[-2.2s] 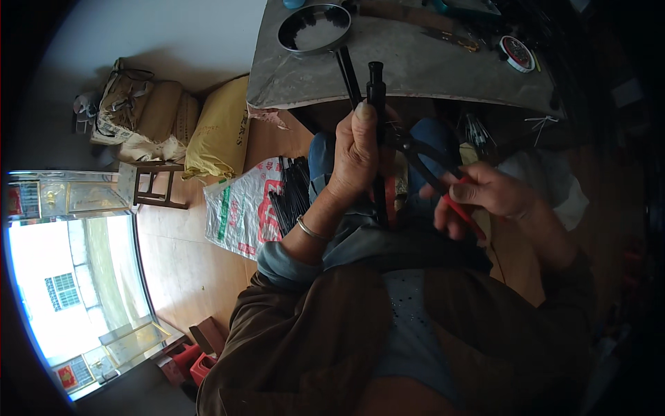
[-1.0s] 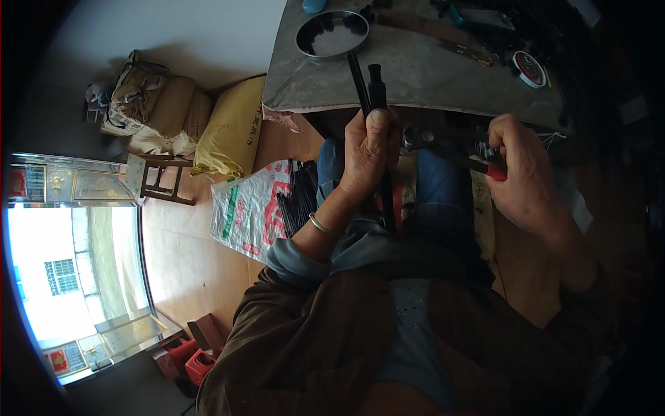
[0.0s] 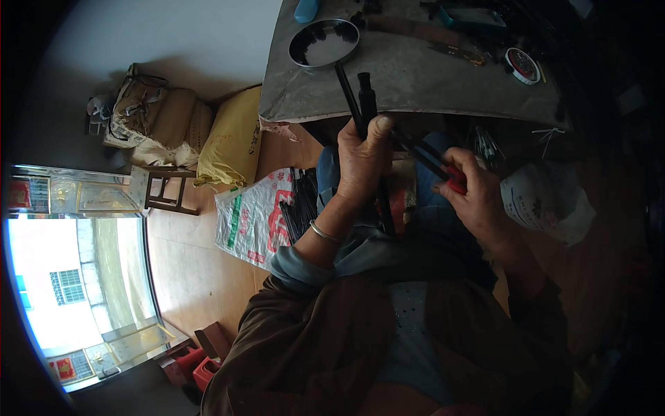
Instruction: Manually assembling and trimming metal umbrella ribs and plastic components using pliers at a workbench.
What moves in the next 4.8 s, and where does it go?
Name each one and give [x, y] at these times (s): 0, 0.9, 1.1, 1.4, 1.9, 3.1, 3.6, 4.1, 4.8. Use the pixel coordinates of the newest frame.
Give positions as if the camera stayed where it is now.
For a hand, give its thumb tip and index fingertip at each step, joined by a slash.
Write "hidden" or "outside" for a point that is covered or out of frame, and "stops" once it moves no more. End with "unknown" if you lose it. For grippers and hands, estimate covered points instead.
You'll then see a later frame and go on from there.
red-handled end-cutting pliers: [432, 162] [446, 166] [445, 183] [442, 163] [448, 163] [439, 197] [439, 196] [492, 111] [509, 48]
black umbrella rib and shaft assembly: [375, 151] [379, 151] [380, 151] [373, 154] [378, 155] [375, 155] [376, 157] [365, 148] [392, 139]
left hand: [383, 114]/[389, 126] [377, 118]/[398, 132] [389, 125]/[402, 130] [408, 147]/[398, 131] [418, 165]/[401, 139] [366, 119]/[411, 143] [365, 119]/[410, 151] [344, 102]/[385, 124] [384, 93]/[410, 114]
right hand: [439, 184]/[447, 159] [457, 195]/[449, 175] [471, 193]/[458, 204] [459, 188]/[451, 180] [469, 187]/[460, 180] [456, 213]/[428, 202] [456, 214]/[441, 227] [504, 119]/[506, 104] [516, 56]/[522, 54]

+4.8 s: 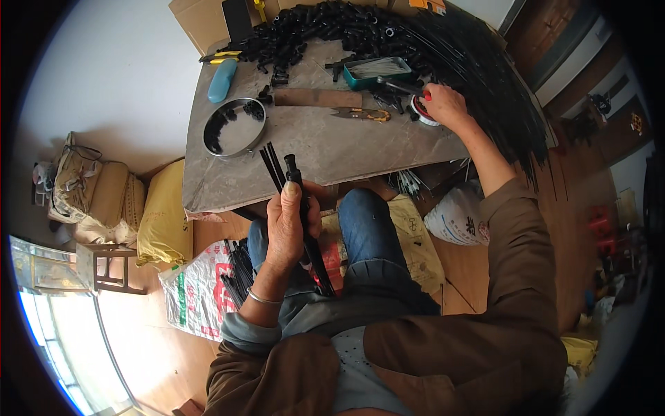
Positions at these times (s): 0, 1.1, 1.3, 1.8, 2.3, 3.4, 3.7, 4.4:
red-handled end-cutting pliers: [416, 92] [274, 178] [263, 182] [258, 201] [260, 202] [262, 205] [311, 256] [310, 268]
black umbrella rib and shaft assembly: [303, 222] [273, 240] [264, 240] [257, 241] [259, 241] [259, 243] [265, 242] [274, 242]
left hand: [289, 181]/[318, 192] [257, 210]/[282, 207] [240, 211]/[271, 196] [228, 212]/[264, 192] [230, 211]/[266, 192] [229, 209]/[279, 204] [229, 203]/[282, 213] [246, 201]/[300, 219]
right hand: [423, 98]/[429, 94] [278, 182]/[282, 182] [266, 189]/[269, 189] [263, 208]/[262, 215] [265, 205]/[268, 216] [274, 217]/[274, 207] [337, 269]/[330, 262] [330, 278]/[339, 285]

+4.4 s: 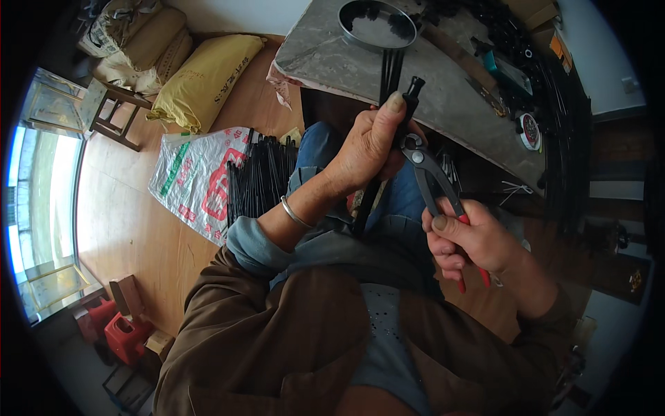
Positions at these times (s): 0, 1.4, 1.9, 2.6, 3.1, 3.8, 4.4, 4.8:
red-handled end-cutting pliers: [443, 198] [464, 99] [471, 111] stops
black umbrella rib and shaft assembly: [387, 151] [328, 62] [377, 154] [397, 177] [398, 183] [406, 167] [404, 156] [403, 154]
left hand: [396, 94]/[420, 144] outside/[325, 25] [269, 108]/[307, 122] [431, 136]/[432, 124] [424, 138]/[415, 158] [431, 94]/[432, 117] [395, 27]/[394, 20] [429, 79]/[430, 87]
right hand: [433, 217]/[428, 228] [463, 112]/[479, 104] [490, 181]/[471, 169] [395, 155]/[405, 150] [421, 169]/[411, 165] [419, 134]/[415, 129] [422, 135]/[416, 129] [416, 123]/[413, 124]

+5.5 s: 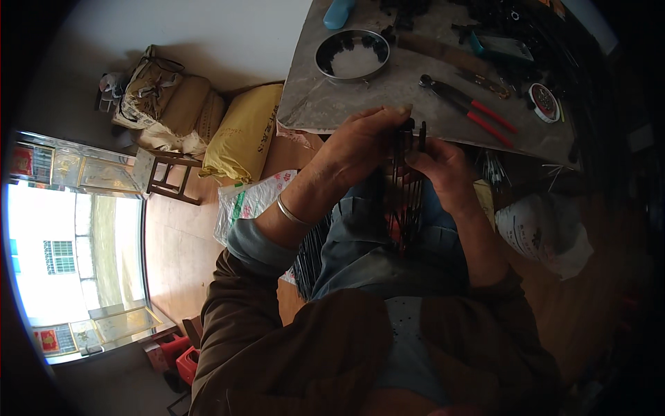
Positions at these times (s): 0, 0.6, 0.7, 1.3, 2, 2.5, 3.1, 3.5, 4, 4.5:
black umbrella rib and shaft assembly: [405, 187] [404, 184] [403, 183] [400, 183] [406, 181] [402, 183] [371, 184] [363, 193] [358, 201] [356, 206]
small black plastic cap: [407, 124] [408, 116] [408, 116] [407, 119] [408, 116] [403, 130] [363, 116] [351, 130] [346, 139] [343, 142]
left hand: [399, 107]/[408, 115] [395, 103]/[410, 114] [395, 103]/[408, 114] [399, 104]/[403, 113] [406, 121]/[411, 107] [395, 130]/[404, 117] [353, 114]/[363, 111] [356, 142]/[348, 130] [357, 156]/[359, 137] [356, 162]/[363, 151]
right hand: [408, 154]/[404, 150] [407, 151]/[405, 152] [409, 149]/[406, 150] [405, 147]/[402, 148] [417, 140]/[411, 140] [401, 150]/[403, 156] [363, 137]/[372, 144] [354, 153]/[366, 156] [361, 154]/[368, 166] [360, 164]/[373, 176]

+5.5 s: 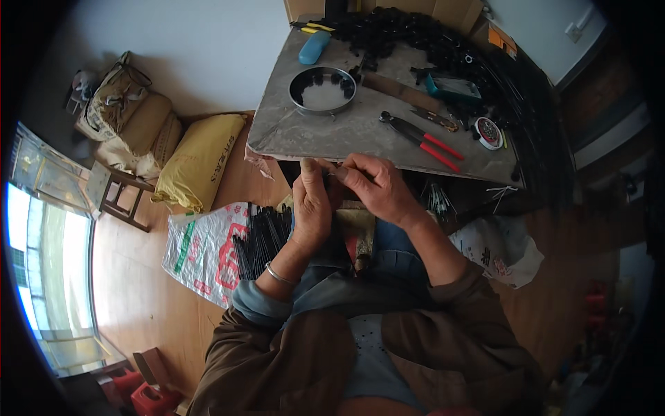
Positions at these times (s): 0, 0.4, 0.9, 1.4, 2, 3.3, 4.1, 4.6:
red-handled end-cutting pliers: [421, 138] [421, 136] [402, 170] [387, 214] [385, 207] [389, 231] [439, 158] [479, 116]
black umbrella rib and shaft assembly: [338, 213] [331, 219] [334, 221] [337, 219] [352, 224] [338, 227] [340, 227] [347, 220]
left hand: [303, 159]/[334, 177] [306, 151]/[349, 177] [315, 147]/[352, 172] [326, 149]/[353, 169] [314, 163]/[342, 186] [328, 159]/[361, 191] [312, 160]/[346, 182] [322, 156]/[355, 180]
right hand: [340, 178]/[344, 180] [421, 140]/[431, 139] [414, 182]/[422, 165] [399, 235]/[395, 233] [394, 230]/[398, 217] [392, 234]/[384, 246] [446, 164]/[448, 154] [482, 123]/[486, 121]

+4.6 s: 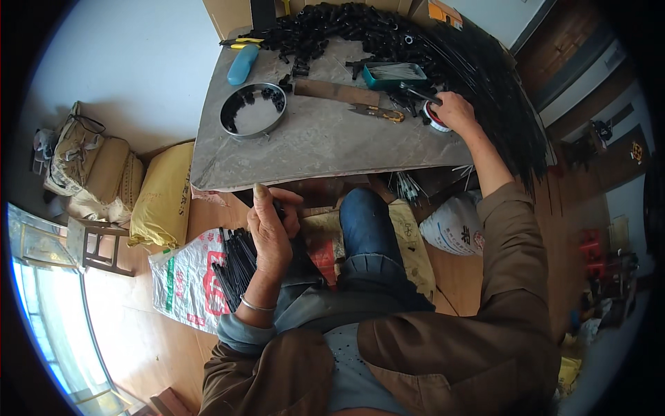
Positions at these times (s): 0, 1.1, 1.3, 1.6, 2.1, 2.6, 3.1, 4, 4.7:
red-handled end-cutting pliers: [428, 98] [404, 111] [330, 152] [289, 173] [279, 176] [286, 176] [291, 177] [320, 245] [325, 252]
black umbrella rib and shaft assembly: [295, 244] [305, 240] [295, 245] [272, 250] [266, 248] [270, 247] [276, 245] [263, 249] [278, 254]
small black plastic cap: [279, 209] [295, 205] [287, 198] [261, 203] hidden hidden hidden hidden hidden
left hand: [255, 186]/[297, 200] [281, 204]/[314, 180] [279, 198]/[297, 176] [245, 205]/[265, 179] [237, 207]/[260, 182] [242, 205]/[264, 180] [250, 203]/[271, 182] [223, 195]/[270, 207] [242, 194]/[292, 213]
right hand: [433, 105]/[438, 102] [391, 115]/[393, 127] [316, 165]/[321, 177] [271, 188]/[278, 198] [264, 189]/[271, 198] [268, 184]/[274, 197] [271, 189]/[276, 200] [316, 258]/[309, 253] [318, 261]/[314, 263]

